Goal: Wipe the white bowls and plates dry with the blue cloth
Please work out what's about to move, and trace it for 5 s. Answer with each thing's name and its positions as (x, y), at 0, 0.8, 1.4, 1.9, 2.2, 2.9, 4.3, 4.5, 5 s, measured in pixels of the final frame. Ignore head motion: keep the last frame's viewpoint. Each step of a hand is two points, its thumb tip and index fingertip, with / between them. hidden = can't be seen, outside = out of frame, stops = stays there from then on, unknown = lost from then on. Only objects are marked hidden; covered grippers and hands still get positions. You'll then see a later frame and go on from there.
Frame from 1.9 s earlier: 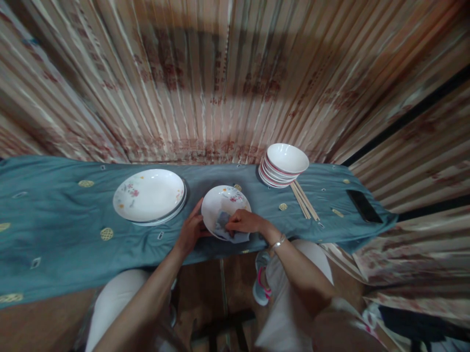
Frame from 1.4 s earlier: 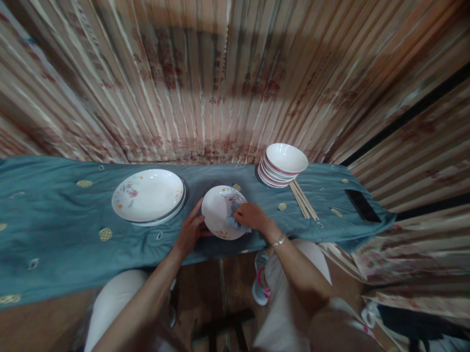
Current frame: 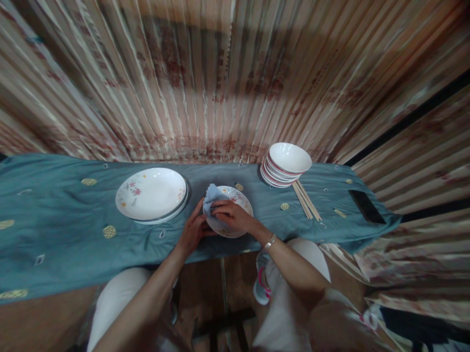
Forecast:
small white floral plate: (228, 211) (228, 212) (229, 212) (230, 211) (230, 212) (231, 211) (241, 215) (241, 216) (234, 213)
light blue cloth: (214, 199) (222, 221) (231, 220) (235, 201) (231, 194) (219, 213) (231, 193) (234, 196) (240, 202)
left hand: (209, 215)/(203, 199) (209, 215)/(205, 199) (210, 215)/(206, 199) (211, 215)/(206, 198) (212, 216)/(206, 198) (216, 216)/(207, 198) (231, 220)/(221, 198) (229, 219)/(218, 199) (221, 216)/(207, 198)
right hand: (214, 215)/(209, 217) (223, 224)/(232, 236) (233, 218)/(240, 225) (235, 207)/(240, 210) (230, 204)/(233, 210) (218, 225)/(219, 231) (233, 194)/(225, 185) (238, 196)/(232, 187) (243, 201)/(242, 198)

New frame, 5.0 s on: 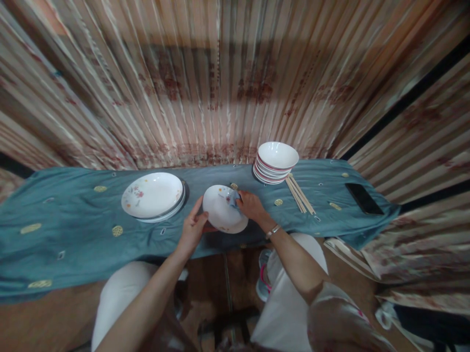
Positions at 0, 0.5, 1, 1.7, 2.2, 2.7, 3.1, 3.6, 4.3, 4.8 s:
small white floral plate: (225, 209) (216, 202) (218, 203) (222, 203) (223, 203) (224, 203) (228, 197) (225, 195) (219, 198) (215, 200)
light blue cloth: (235, 200) (233, 215) (217, 223) (211, 214) (215, 213) (227, 206) (260, 174) (218, 187) (223, 184) (225, 187)
left hand: (211, 211)/(202, 198) (206, 207)/(193, 194) (209, 208)/(195, 195) (207, 208)/(203, 196) (210, 210)/(212, 201) (222, 215)/(222, 216) (218, 197)/(215, 202) (210, 197)/(207, 202) (200, 194)/(203, 201) (198, 194)/(201, 200)
right hand: (237, 199)/(237, 197) (235, 214)/(236, 216) (216, 223)/(217, 223) (209, 213)/(210, 212) (216, 214)/(214, 212) (231, 203)/(226, 201) (272, 172)/(264, 170) (213, 204)/(204, 191) (223, 196)/(219, 178) (227, 195)/(225, 176)

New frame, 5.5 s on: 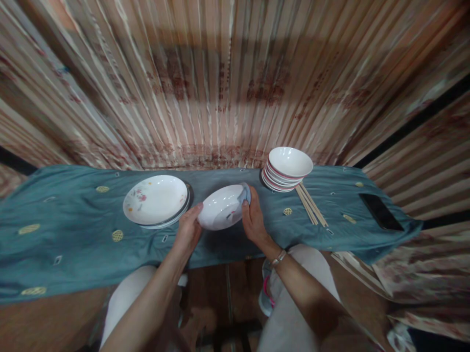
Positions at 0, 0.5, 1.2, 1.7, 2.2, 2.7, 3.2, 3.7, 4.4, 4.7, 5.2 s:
light blue cloth: (245, 196) (249, 199) (251, 198) (246, 198) (234, 196) (239, 193) (244, 193) (245, 194) (243, 196) (235, 198) (239, 197)
left hand: (204, 204)/(206, 207) (203, 203)/(204, 209) (202, 201)/(206, 208) (210, 204)/(212, 203) (213, 203)/(211, 207) (209, 202)/(207, 208) (207, 202)/(205, 207) (204, 203)/(204, 208) (203, 200)/(205, 197) (204, 201)/(204, 203) (203, 201)/(202, 207)
right hand: (246, 202)/(246, 184) (244, 207)/(250, 188) (247, 205)/(250, 184) (247, 209)/(245, 185) (229, 212)/(230, 184) (237, 202)/(239, 179) (240, 201)/(245, 180) (239, 201)/(245, 181) (239, 205)/(242, 182) (232, 209)/(232, 184) (234, 205)/(239, 182)

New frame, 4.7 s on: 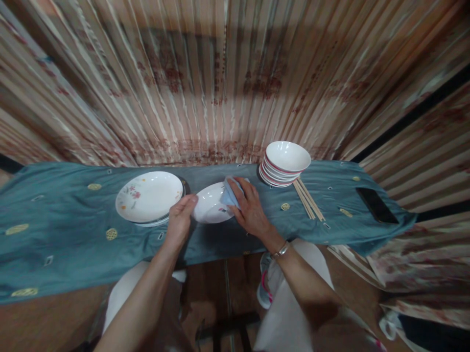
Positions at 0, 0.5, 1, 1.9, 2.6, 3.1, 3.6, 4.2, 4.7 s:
small white floral plate: (218, 201) (216, 201) (216, 201) (222, 198) (231, 200) (223, 203) (220, 203) (218, 201) (216, 200)
light blue cloth: (231, 194) (235, 192) (240, 195) (248, 193) (254, 191) (243, 193) (227, 187) (231, 185) (235, 189)
left hand: (198, 197)/(199, 200) (198, 198)/(197, 203) (196, 198)/(195, 202) (200, 200)/(199, 206) (211, 207)/(211, 212) (206, 201)/(207, 207) (205, 202)/(205, 206) (202, 200)/(201, 207) (200, 199)/(198, 203)
right hand: (228, 205)/(227, 180) (230, 201)/(235, 178) (233, 202)/(241, 182) (239, 199)/(244, 179) (247, 200)/(251, 177) (238, 204)/(243, 175) (223, 206)/(219, 183) (232, 195)/(230, 174) (237, 190)/(235, 176)

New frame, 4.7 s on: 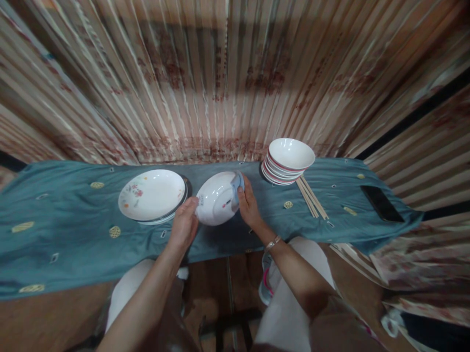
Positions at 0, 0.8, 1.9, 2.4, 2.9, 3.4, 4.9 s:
light blue cloth: (238, 187) (240, 193) (232, 214) (220, 229) (221, 215) (219, 203) (236, 193)
left hand: (202, 197)/(200, 201) (195, 192)/(195, 191) (191, 193)/(195, 185) (194, 193)/(196, 184) (198, 194)/(202, 190) (208, 196)/(206, 199) (210, 196)/(205, 205)
right hand: (240, 188)/(238, 173) (240, 195)/(241, 185) (230, 220)/(235, 203) (222, 239)/(221, 215) (228, 229)/(223, 206) (222, 219)/(213, 202) (236, 201)/(241, 183)

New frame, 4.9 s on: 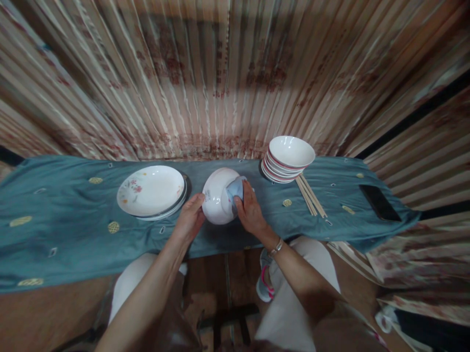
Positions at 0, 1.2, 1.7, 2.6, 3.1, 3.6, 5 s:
light blue cloth: (236, 190) (233, 204) (223, 210) (218, 198) (223, 189) (229, 192) (222, 200)
left hand: (209, 192)/(204, 202) (203, 191)/(200, 195) (201, 192)/(201, 192) (208, 192)/(203, 200) (209, 192)/(204, 201) (208, 193)/(203, 201) (216, 198)/(214, 202)
right hand: (236, 198)/(241, 181) (230, 216)/(236, 198) (222, 226)/(226, 202) (214, 213)/(221, 187) (221, 203)/(225, 182) (225, 203)/(230, 185) (216, 215)/(214, 192)

